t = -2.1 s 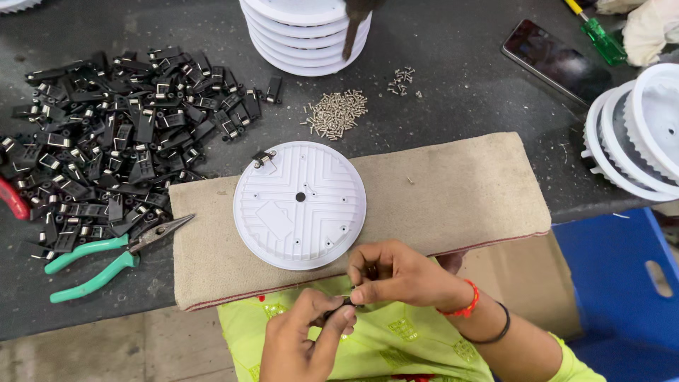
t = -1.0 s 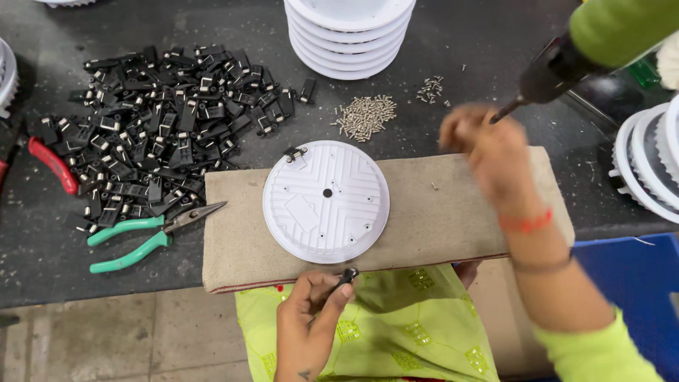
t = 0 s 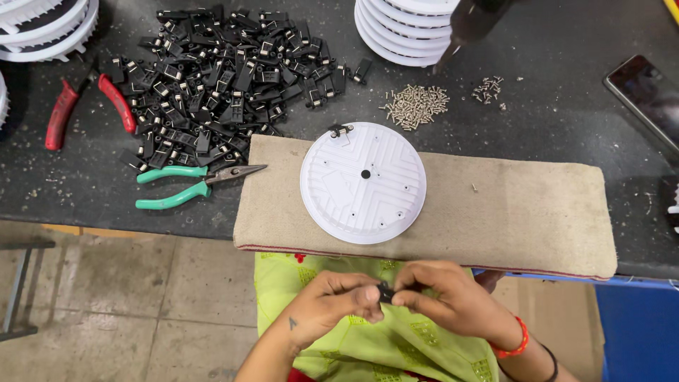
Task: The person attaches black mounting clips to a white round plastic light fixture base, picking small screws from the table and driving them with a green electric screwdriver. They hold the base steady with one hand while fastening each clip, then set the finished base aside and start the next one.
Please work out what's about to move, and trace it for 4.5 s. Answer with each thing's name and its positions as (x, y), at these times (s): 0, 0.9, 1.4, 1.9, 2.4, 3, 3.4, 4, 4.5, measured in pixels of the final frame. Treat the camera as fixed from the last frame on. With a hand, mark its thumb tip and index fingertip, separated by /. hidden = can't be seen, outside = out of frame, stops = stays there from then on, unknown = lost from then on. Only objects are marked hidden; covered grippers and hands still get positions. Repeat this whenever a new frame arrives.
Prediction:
white round light fixture base: (363, 183) (363, 183) (363, 183) (363, 183) (363, 183) (363, 183) (363, 183) (324, 175) (310, 168)
black spring mounting clip: (384, 293) (385, 224) (378, 225) (372, 227) (360, 228) (362, 231) (358, 224) (351, 212) (339, 204)
left hand: (370, 292)/(381, 298) (369, 214)/(361, 203) (391, 196)/(388, 199) (370, 217)/(386, 196) (358, 226)/(367, 202) (358, 225)/(368, 200) (365, 218)/(362, 224) (354, 221)/(346, 212) (343, 211)/(334, 203)
right hand: (397, 302)/(403, 296) (378, 239)/(395, 232) (452, 193)/(451, 184) (389, 238)/(382, 229) (405, 208)/(405, 204) (409, 287)/(394, 279) (415, 158)/(410, 151) (346, 91)/(346, 82) (348, 175)/(342, 165)

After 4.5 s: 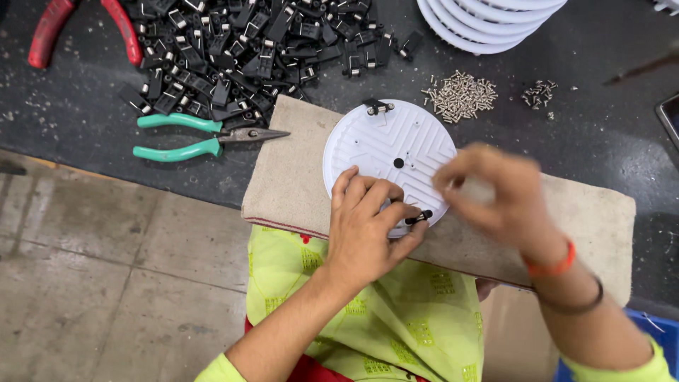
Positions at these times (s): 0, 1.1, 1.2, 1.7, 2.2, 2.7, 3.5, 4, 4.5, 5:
white round light fixture base: (389, 167) (389, 162) (389, 163) (387, 163) (385, 164) (383, 161) (358, 174) (364, 170) (369, 158) (374, 152)
black spring mounting clip: (418, 218) (403, 220) (403, 220) (401, 221) (400, 220) (397, 220) (384, 225) (382, 221) (384, 210) (386, 205)
green electric screwdriver: (652, 66) (652, 66) (652, 66) (652, 66) (652, 66) (652, 66) outside outside (577, 184) (540, 214)
left hand: (420, 226)/(413, 215) (405, 237)/(398, 214) (406, 236)/(400, 214) (402, 237)/(398, 215) (405, 234)/(399, 214) (402, 231)/(394, 215) (387, 232)/(380, 221) (386, 227)/(378, 218) (385, 216)/(376, 209) (383, 216)/(374, 204)
right hand: (441, 187)/(440, 174) (423, 242)/(403, 223) (430, 245)/(405, 223) (427, 248)/(402, 223) (425, 243)/(406, 222) (423, 240)/(402, 222) unknown

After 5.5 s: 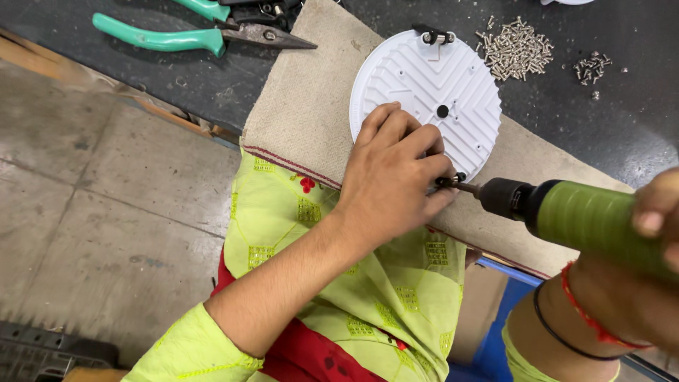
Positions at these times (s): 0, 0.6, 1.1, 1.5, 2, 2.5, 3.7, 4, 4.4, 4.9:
white round light fixture base: (425, 109) (420, 88) (422, 116) (439, 128) (441, 122) (441, 116) (429, 120) (431, 114) (430, 113) (435, 106)
green electric screwdriver: (589, 218) (575, 212) (636, 194) outside outside outside outside outside outside outside
small silver screw: hidden hidden hidden hidden hidden (510, 94) (484, 134) (446, 171) (455, 165) (455, 165)
left hand: (448, 195)/(438, 178) (443, 179)/(441, 147) (441, 199)/(438, 167) (453, 201)/(446, 174) (460, 200)/(457, 143) (456, 197)/(458, 140) (446, 197)/(447, 141) (448, 193)/(450, 137) (449, 193)/(451, 137) (465, 186)/(455, 132)
right hand: (674, 242)/(650, 257) (669, 270)/(650, 279) outside outside (533, 88)/(533, 78) (530, 101)/(530, 87) (508, 144)/(512, 128) (471, 181)/(476, 167) (525, 184)/(537, 161) unknown

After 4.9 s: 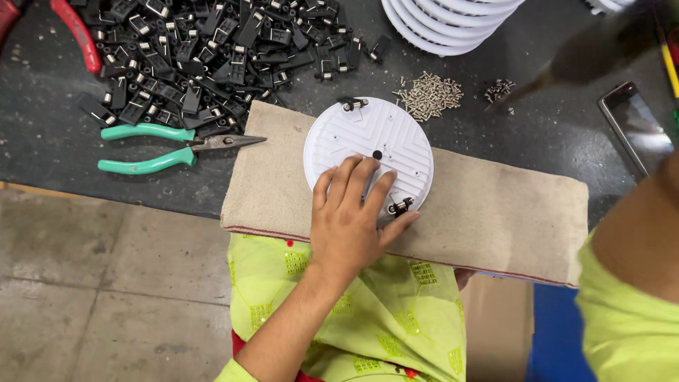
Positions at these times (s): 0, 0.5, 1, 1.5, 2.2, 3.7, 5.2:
white round light fixture base: (368, 159) (365, 150) (364, 150) (364, 145) (363, 139) (382, 188) (379, 163)
black spring mounting clip: (401, 207) (401, 207) (401, 207) (401, 207) (401, 207) hidden (360, 108)
green electric screwdriver: (608, 161) (547, 184) (545, 191) (545, 196) (547, 207) (648, 172) (557, 197)
left hand: (412, 215)/(389, 175) (408, 204)/(385, 164) (407, 202)/(384, 165) (405, 196)/(383, 160) (403, 191)/(382, 152) (345, 175)/(351, 154) (376, 109)/(384, 95)

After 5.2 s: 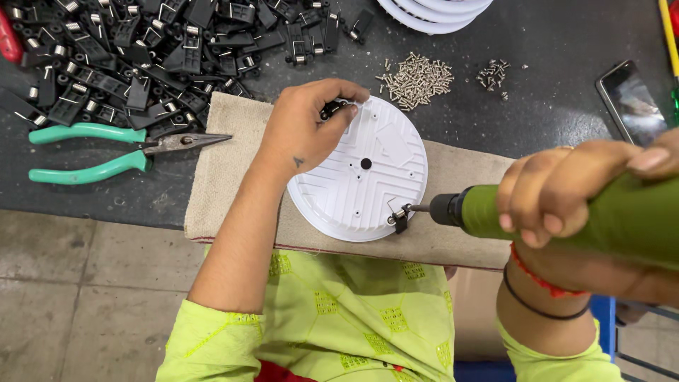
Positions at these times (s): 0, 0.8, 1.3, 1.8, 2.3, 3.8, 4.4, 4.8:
white round light fixture base: (358, 169) (358, 172) (358, 172) (357, 173) (360, 185) stops
black spring mounting clip: (333, 107) (333, 111) (333, 111) (332, 112) (331, 123) stops
black spring mounting clip: (400, 218) (400, 218) (400, 218) (400, 218) (400, 218) (385, 276) (379, 296) (379, 301)
green electric screwdriver: (552, 212) (539, 227) (534, 227) (550, 214) (549, 213) (648, 22) stops
left hand: (350, 110)/(360, 93) (352, 113)/(360, 97) (351, 113)/(359, 98) (351, 114)/(358, 99) (370, 158)/(363, 144) (378, 285)/(382, 264) (370, 304)/(374, 290) (360, 304)/(365, 303)
right hand: outside/(638, 158) outside/(647, 185) (670, 293)/(617, 191) (602, 228)/(619, 222) outside/(644, 168) (398, 289)/(394, 266) (399, 271)/(386, 268) (389, 308)/(383, 293)

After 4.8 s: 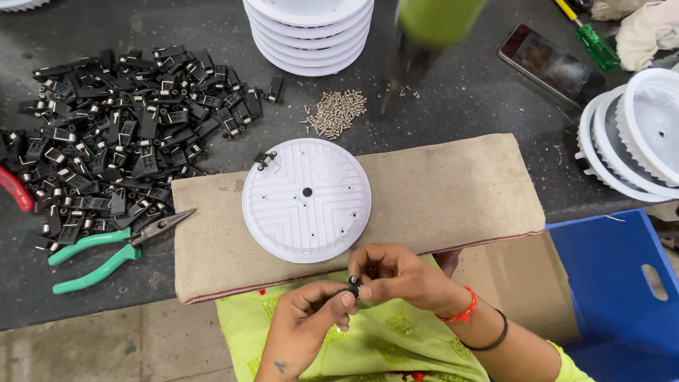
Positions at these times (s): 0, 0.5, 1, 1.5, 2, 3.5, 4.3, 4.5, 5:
black spring mounting clip: (353, 288) (347, 288) (330, 269) (300, 262) (316, 257) (384, 277) (382, 216) (383, 212) (367, 233)
left hand: (346, 299)/(354, 298) (344, 292)/(354, 292) (328, 278)/(321, 267) (298, 273)/(289, 257) (306, 271)/(303, 260) (375, 289)/(382, 284) (373, 212)/(352, 202) (373, 218)/(361, 212) (365, 233)/(355, 234)
right hand: (363, 290)/(358, 281) (360, 302)/(364, 284) (345, 266)/(344, 258) (401, 198)/(396, 196) (424, 86)/(417, 73) (396, 275)/(394, 278) (382, 231)/(394, 219) (387, 232)/(398, 221) (410, 123)/(404, 116)

